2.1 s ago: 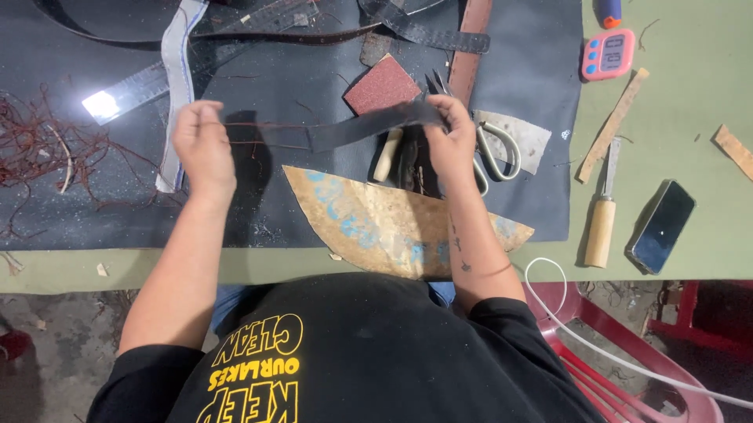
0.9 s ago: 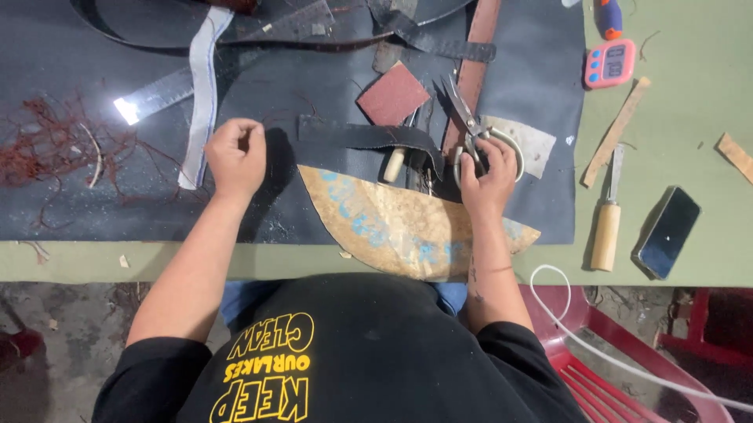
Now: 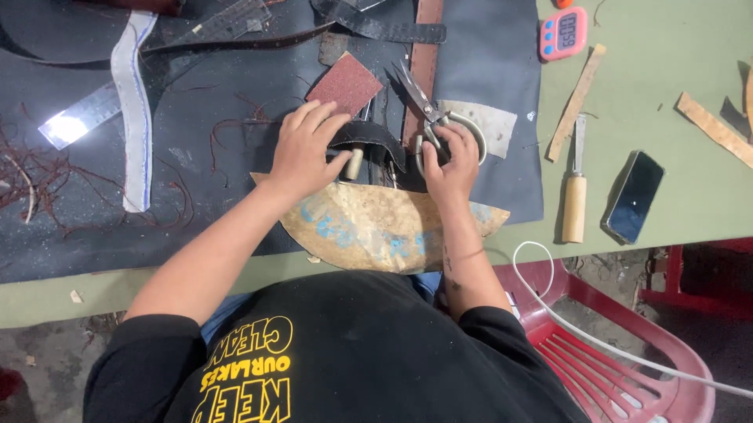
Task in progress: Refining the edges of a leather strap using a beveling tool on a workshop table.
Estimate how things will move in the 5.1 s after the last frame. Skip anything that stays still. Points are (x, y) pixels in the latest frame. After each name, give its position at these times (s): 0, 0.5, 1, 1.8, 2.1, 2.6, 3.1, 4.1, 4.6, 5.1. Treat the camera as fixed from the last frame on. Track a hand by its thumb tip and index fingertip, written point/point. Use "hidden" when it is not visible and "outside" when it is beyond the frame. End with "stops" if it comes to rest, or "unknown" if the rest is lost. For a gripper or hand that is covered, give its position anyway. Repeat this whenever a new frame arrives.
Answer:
short black leather strap: (341, 132) (333, 145) (295, 166) stops
long reddish-brown thread: hidden hidden hidden (185, 207) (185, 207) (185, 207) (273, 185) (329, 151) (286, 164) (271, 163)
left hand: (348, 155)/(347, 119) (337, 145)/(337, 144) (294, 187)/(293, 181) (107, 203)/(117, 183) (107, 197)/(112, 198) (165, 231)/(158, 222) (199, 207)/(201, 209) (94, 175)/(102, 170) unknown
right hand: (427, 143)/(437, 130) (425, 144)/(435, 133) (426, 143)/(442, 128) (431, 143)/(437, 134) (434, 143)/(452, 125) (433, 141)/(466, 122) (340, 194)/(337, 169) (559, 127)/(543, 126) (596, 138)/(579, 135) (537, 131)/(521, 148)

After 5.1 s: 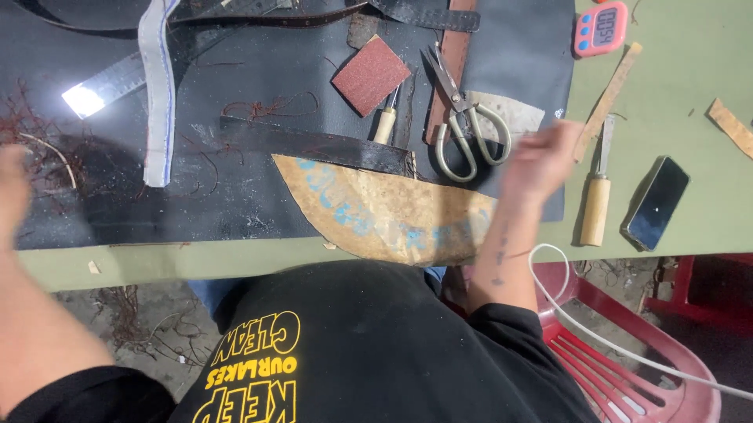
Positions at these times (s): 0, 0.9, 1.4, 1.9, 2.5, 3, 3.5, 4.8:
long reddish-brown thread: (288, 141) (389, 148) (328, 135) (292, 136) (448, 123) (392, 129) (299, 160) hidden
left hand: (15, 149)/(28, 143) (252, 150)/(261, 158) (98, 121)/(94, 114) (14, 137)/(10, 141) (175, 140)/(148, 110) (390, 162)/(399, 142) (289, 133)/(296, 138) (315, 165)/(314, 161)
right hand: (567, 124)/(548, 140) (540, 114)/(521, 122) (584, 118)/(576, 119) (607, 104)/(592, 107) (481, 79)/(475, 88) (431, 111)/(417, 111) (433, 110)/(430, 106) (415, 139)/(426, 121)

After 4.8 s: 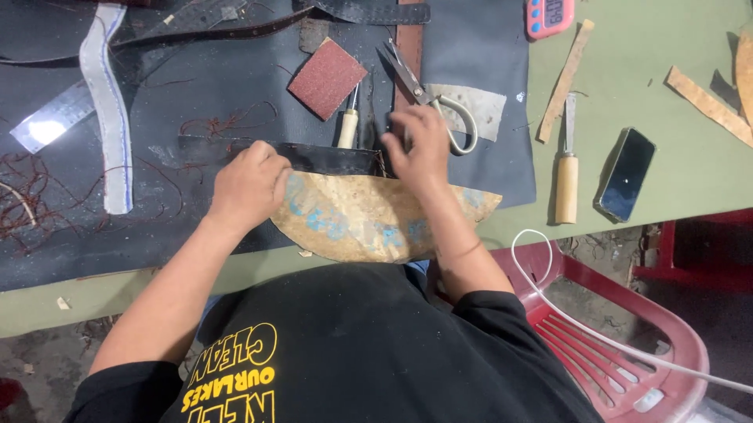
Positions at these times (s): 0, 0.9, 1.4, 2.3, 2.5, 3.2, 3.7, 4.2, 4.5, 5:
short black leather strap: (288, 156) (128, 109) (244, 82) (244, 82) (244, 82) (221, 65) (214, 55) (232, 91) (227, 84) (225, 81)
wooden-handled flat chisel: (568, 166) (568, 166) (568, 166) (568, 166) (568, 166) (548, 149) (372, 169) (345, 192) (319, 199) (323, 195)
small wooden-handled awl: (349, 121) (343, 126) (348, 128) (382, 114) stops
left hand: (285, 173)/(285, 170) (133, 90)/(133, 85) (226, 121)/(215, 92) (270, 164)/(262, 152) (270, 162)/(263, 153) (303, 146)/(291, 111) (315, 144)/(294, 128) (277, 182)/(272, 165) (294, 200)/(274, 164) (314, 204)/(293, 165)
right hand: (384, 137)/(392, 117) (344, 137)/(346, 118) (366, 156)/(341, 130) (417, 131)/(435, 103) (423, 135)/(437, 115) (545, 155)/(581, 137) (402, 180)/(359, 145) (322, 216)/(321, 174) (299, 209)/(299, 170) (302, 205)/(302, 174)

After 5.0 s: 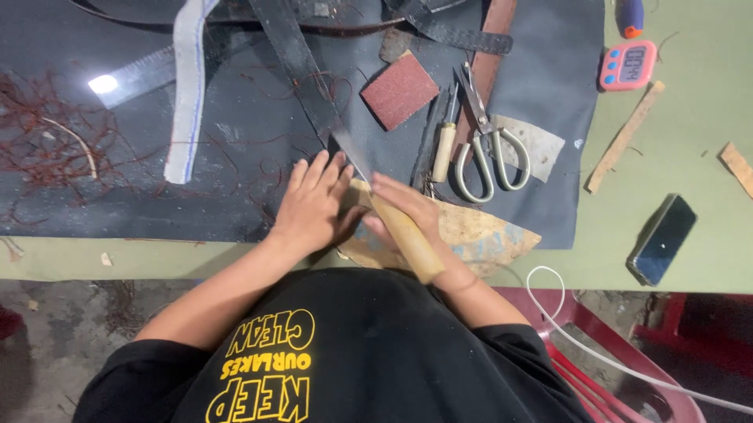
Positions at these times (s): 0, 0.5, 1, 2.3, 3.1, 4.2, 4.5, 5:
wooden-handled flat chisel: (388, 211) (382, 214) (384, 220) (384, 213) (381, 219) (381, 199) stops
right hand: (363, 216)/(371, 186) (358, 220)/(361, 195) (359, 227)/(363, 206) (361, 213)/(366, 193) (358, 224)/(360, 205) (361, 203)/(363, 181) (359, 201)/(363, 180) (356, 196)/(361, 173)

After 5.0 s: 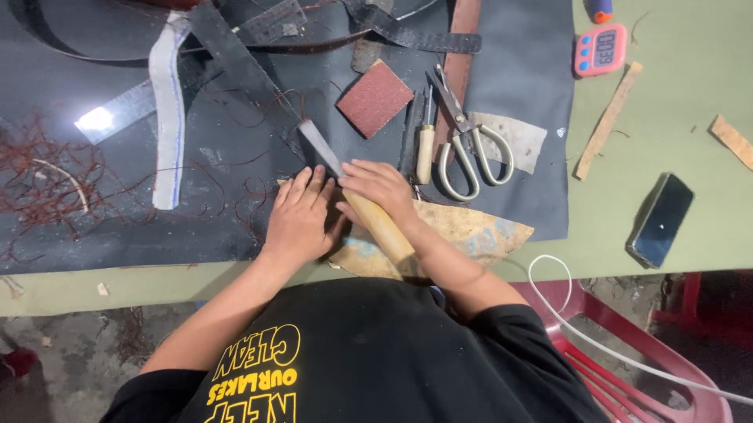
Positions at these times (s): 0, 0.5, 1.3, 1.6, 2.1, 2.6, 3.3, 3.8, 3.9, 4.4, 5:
short black leather strap: (265, 94) (269, 97) (269, 95) (267, 106) (296, 153) (300, 154) (318, 150) (319, 151) (318, 150) (314, 152) (312, 145)
wooden-handled flat chisel: (358, 202) (362, 191) (374, 217) (369, 220) (356, 224) (358, 224) (354, 203) (354, 191) (351, 186) (353, 199) (355, 193)
left hand: (345, 214)/(333, 180) (346, 216)/(333, 181) (328, 193)/(316, 169) (311, 193)/(311, 190) (352, 230)/(325, 188) (340, 238)/(336, 195) (327, 228)/(341, 192) (324, 229)/(341, 195) (319, 227)/(338, 197) (322, 239)/(335, 196) (326, 237)/(337, 194)
right hand: (337, 205)/(339, 182) (340, 196)/(342, 173) (354, 246)/(360, 199) (353, 241)/(355, 213) (344, 241)/(345, 217) (336, 247)/(337, 215) (332, 218)/(335, 195) (332, 204)/(334, 181) (329, 201)/(331, 177) (328, 206)/(333, 185) (331, 200)/(335, 180)

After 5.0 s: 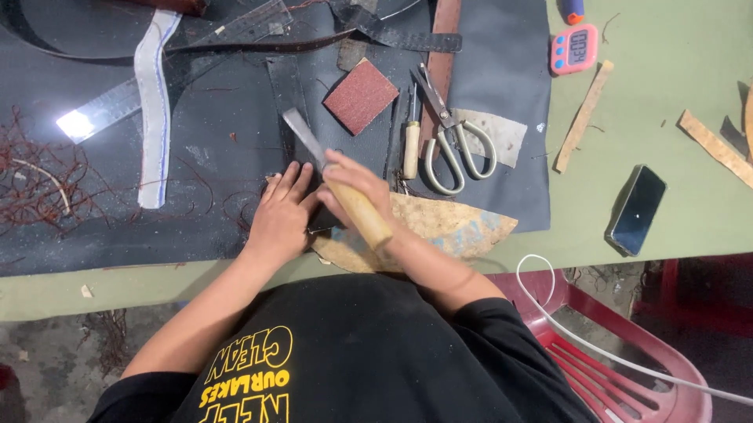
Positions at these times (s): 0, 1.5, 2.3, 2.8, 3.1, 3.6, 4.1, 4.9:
short black leather strap: (298, 143) (296, 142) (295, 138) (295, 142) (296, 143) (296, 147) (295, 143) (283, 122)
wooden-handled flat chisel: (341, 186) (341, 197) (349, 217) (343, 205) (345, 203) (347, 204) (347, 212) (335, 202)
left hand: (313, 234)/(324, 191) (311, 232)/(325, 188) (313, 233)/(324, 189) (312, 224)/(325, 188) (314, 232)/(326, 186) (316, 230)/(325, 186) (319, 234)/(325, 189) (306, 214)/(318, 193)
right hand: (318, 194)/(322, 173) (319, 206)/(320, 185) (330, 224)/(332, 205) (321, 217)/(324, 195) (323, 217)/(329, 186) (325, 226)/(328, 190) (323, 231)/(330, 200) (313, 223)/(316, 191)

